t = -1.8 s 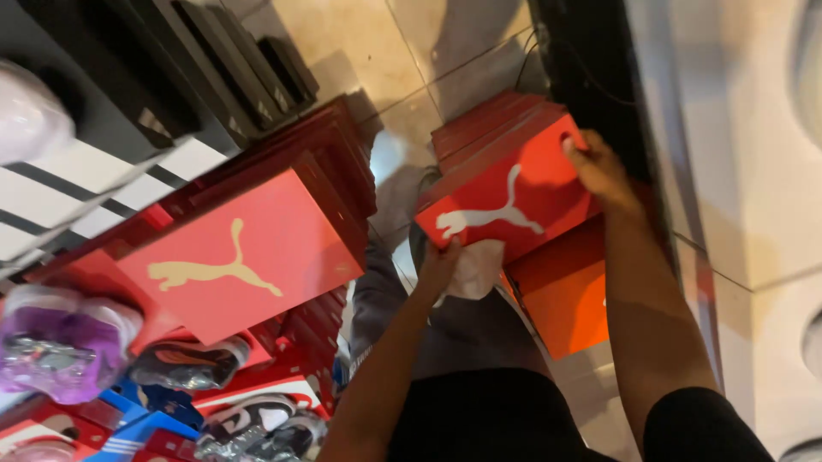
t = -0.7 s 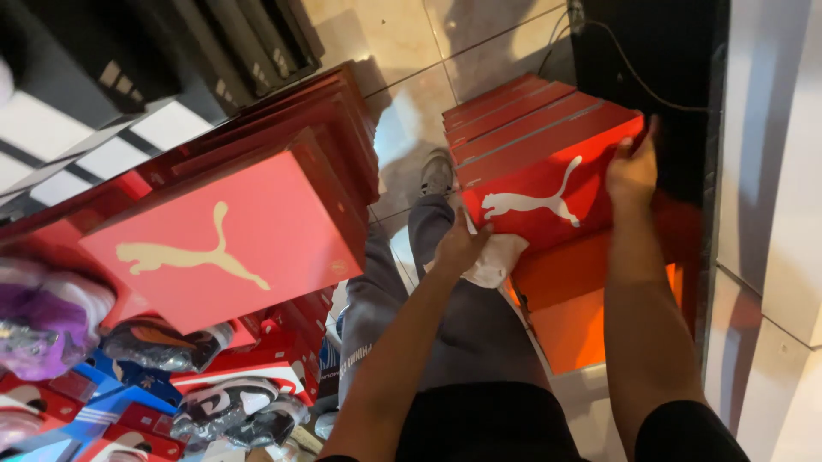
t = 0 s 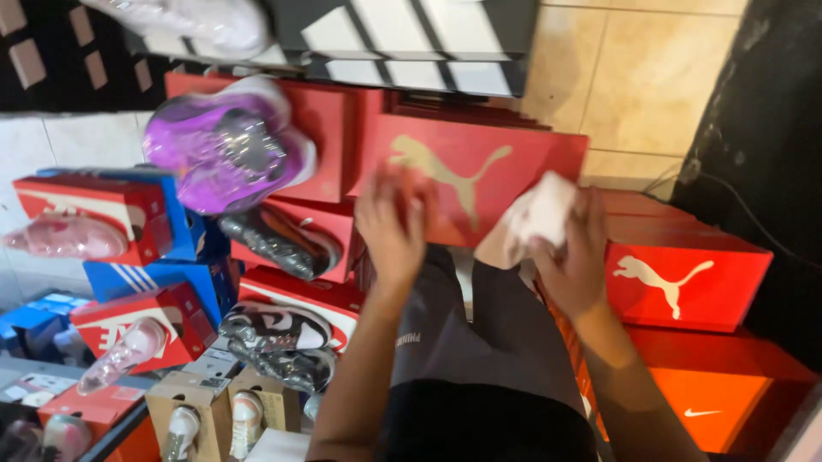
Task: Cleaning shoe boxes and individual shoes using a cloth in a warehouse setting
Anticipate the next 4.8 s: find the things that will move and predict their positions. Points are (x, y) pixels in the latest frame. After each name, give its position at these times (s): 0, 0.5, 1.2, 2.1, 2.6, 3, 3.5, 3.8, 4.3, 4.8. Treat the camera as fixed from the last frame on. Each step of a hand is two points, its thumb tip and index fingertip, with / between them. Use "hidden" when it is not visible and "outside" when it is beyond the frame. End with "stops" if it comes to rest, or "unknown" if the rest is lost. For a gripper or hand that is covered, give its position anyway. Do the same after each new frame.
pale cleaning cloth: (537, 216) (476, 194) (338, 311) (489, 422) outside (625, 409) (542, 415) outside outside outside
black plastic-wrapped sneaker with orange stripe: (279, 243) (279, 243) (221, 266) (462, 269) (544, 261) (514, 308) (456, 349) (330, 280) (371, 255) (215, 295)
left hand: (423, 202)/(402, 176) (393, 199)/(367, 177) (254, 279)/(232, 290) (403, 336)/(434, 249) (466, 371)/(468, 270) (453, 392)/(452, 295) outside/(319, 408) outside/(172, 346) outside/(210, 310) outside/(224, 412)
right hand: (535, 237)/(560, 200) (475, 209)/(485, 172) (345, 320)/(333, 293) (444, 434)/(498, 437) (483, 460)/(565, 413) outside/(645, 332) outside/(438, 347) outside outside outside

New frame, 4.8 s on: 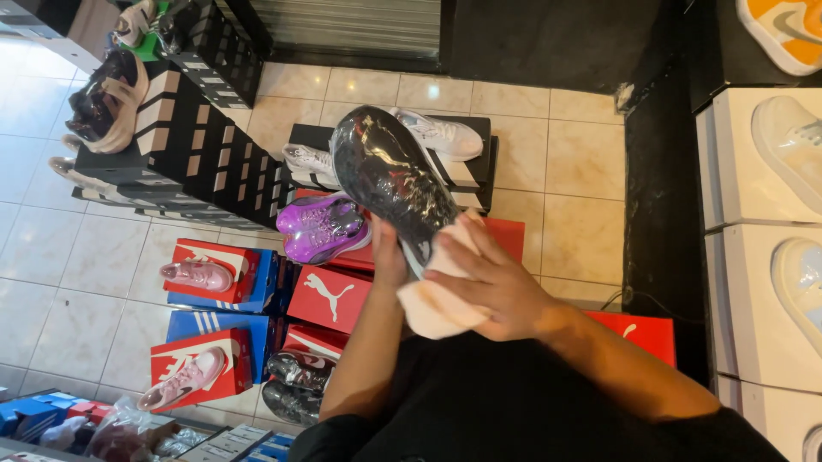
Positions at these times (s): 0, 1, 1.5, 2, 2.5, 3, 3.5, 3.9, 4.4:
pale cleaning cloth: (443, 293) (482, 215) (456, 246) (489, 166) (546, 233) (584, 336) (622, 406) (622, 398) (634, 375)
black plastic-wrapped sneaker with orange stripe: (396, 186) (445, 250) (464, 213) (460, 209) (479, 251) (518, 345) (514, 384) (552, 401) (589, 390)
left hand: (428, 216)/(428, 180) (440, 256)/(456, 207) (440, 237)/(457, 192) (465, 246)/(433, 177) (466, 273)/(477, 219) (554, 314)/(551, 280) (512, 351)/(514, 344) (538, 382)/(533, 371) (553, 376)/(554, 365)
right hand: (465, 325)/(440, 259) (476, 226)/(472, 173) (463, 252)/(465, 213) (487, 184)/(506, 119) (540, 232)/(538, 213) (579, 327)/(543, 316) (608, 406)/(617, 404) (615, 396)/(640, 397) (632, 380)/(646, 373)

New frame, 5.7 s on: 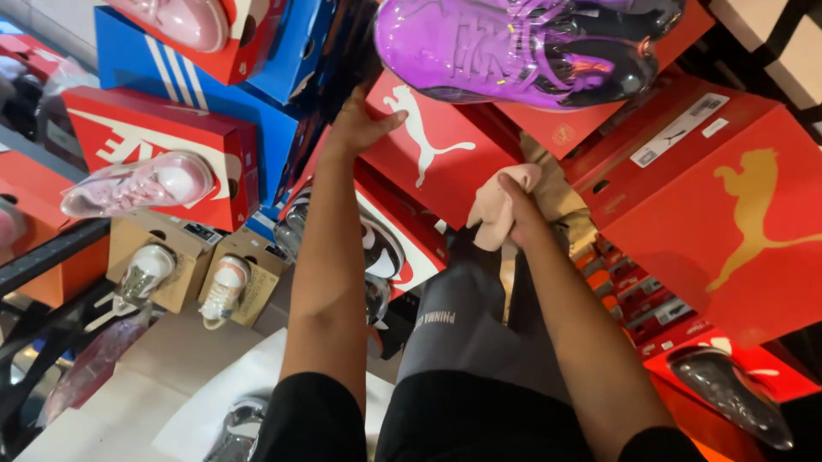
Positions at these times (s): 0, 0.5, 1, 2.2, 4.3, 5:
pale cleaning cloth: (498, 205) (580, 345) outside (775, 237) outside (685, 300)
red Puma shoe box with white logo: (437, 148) (501, 273) (810, 318) outside outside outside
left hand: (408, 117)/(371, 88) (452, 242)/(414, 208) (751, 291)/(677, 210) (738, 273)/(743, 225) (811, 293)/outside (813, 296)/outside
right hand: (498, 185)/(502, 183) (579, 303)/(570, 305) outside (783, 254)/outside outside (698, 324)/(693, 300)

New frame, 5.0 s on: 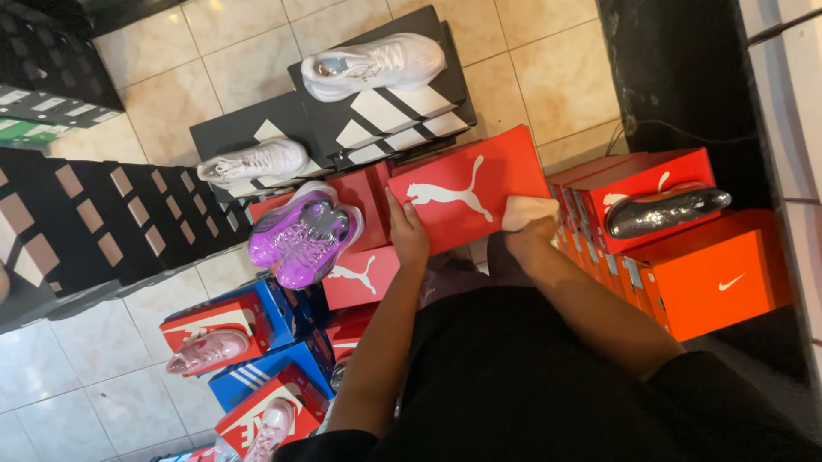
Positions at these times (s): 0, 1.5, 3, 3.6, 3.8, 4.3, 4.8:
pale cleaning cloth: (529, 213) (420, 196) (483, 112) (468, 117) (448, 223) (413, 250) (464, 251)
red Puma shoe box with white logo: (469, 193) (486, 173) (449, 198) (454, 195) (464, 193) (478, 172) (545, 139)
left hand: (406, 200)/(386, 183) (419, 202)/(414, 186) (503, 123)/(503, 91) (483, 131)/(489, 109) (430, 215)/(436, 196) (420, 210)/(400, 199) (484, 184)/(462, 174)
right hand: (546, 213)/(536, 208) (511, 175)/(549, 111) (514, 146)/(495, 116) (508, 152)/(516, 106) (527, 148)/(521, 112) (515, 163)/(535, 139) (598, 78)/(601, 88)

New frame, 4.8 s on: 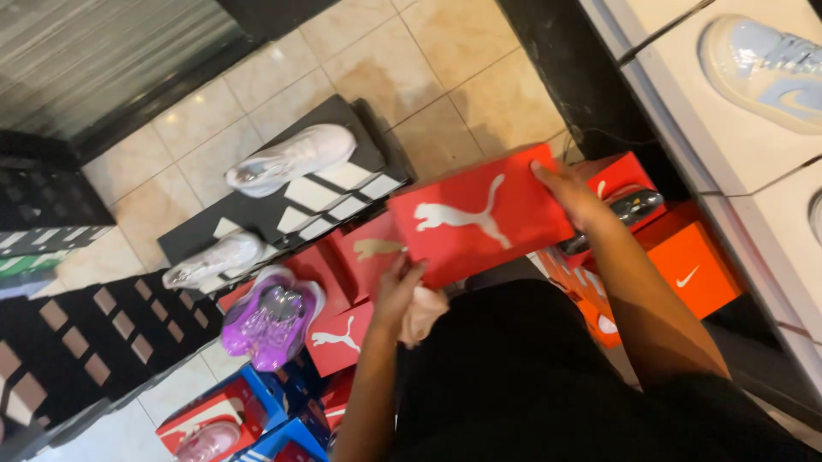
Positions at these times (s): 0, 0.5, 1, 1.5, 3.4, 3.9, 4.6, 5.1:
pale cleaning cloth: (423, 314) (503, 195) (503, 199) (503, 219) (565, 166) (455, 234) (422, 335) (479, 352)
red Puma shoe box with white logo: (480, 216) (560, 169) (536, 176) (528, 195) (547, 172) stops
red Puma shoe box with white logo: (340, 338) (340, 338) (340, 338) (340, 338) (340, 338) (340, 338) (342, 348) (365, 364)
left hand: (433, 257)/(419, 245) (519, 155)/(507, 167) (485, 165)/(502, 185) (479, 195)/(496, 204) (517, 158)/(517, 158) (397, 306)/(397, 302) (345, 350)/(320, 358) (365, 374)/(342, 376)
right hand: (519, 162)/(532, 162) (608, 128)/(616, 141) (567, 149)/(568, 152) (551, 173)/(552, 168) (562, 154)/(569, 134) (453, 254)/(441, 244) (415, 330)/(415, 338) (476, 337)/(477, 345)

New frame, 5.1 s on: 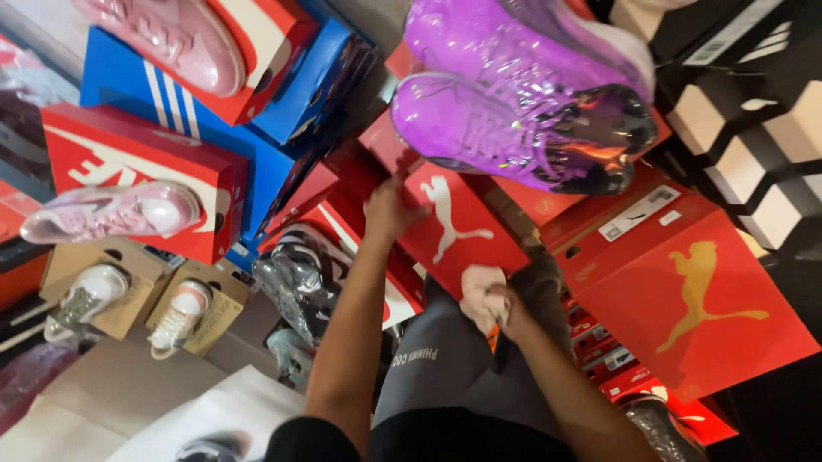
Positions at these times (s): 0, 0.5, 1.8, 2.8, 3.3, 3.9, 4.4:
pale cleaning cloth: (484, 295) (566, 443) outside outside outside outside outside
red Puma shoe box with white logo: (456, 228) (511, 366) (723, 423) (737, 422) (727, 402) (723, 411) (728, 399)
left hand: (427, 212)/(404, 174) (461, 375)/(415, 303) (702, 368)/(692, 307) (724, 372)/(715, 310) (726, 353)/(719, 296) (721, 360)/(709, 302) (716, 346)/(709, 291)
right hand: (500, 288)/(490, 290) (575, 445)/(567, 433) outside outside (747, 440)/(801, 460) outside outside

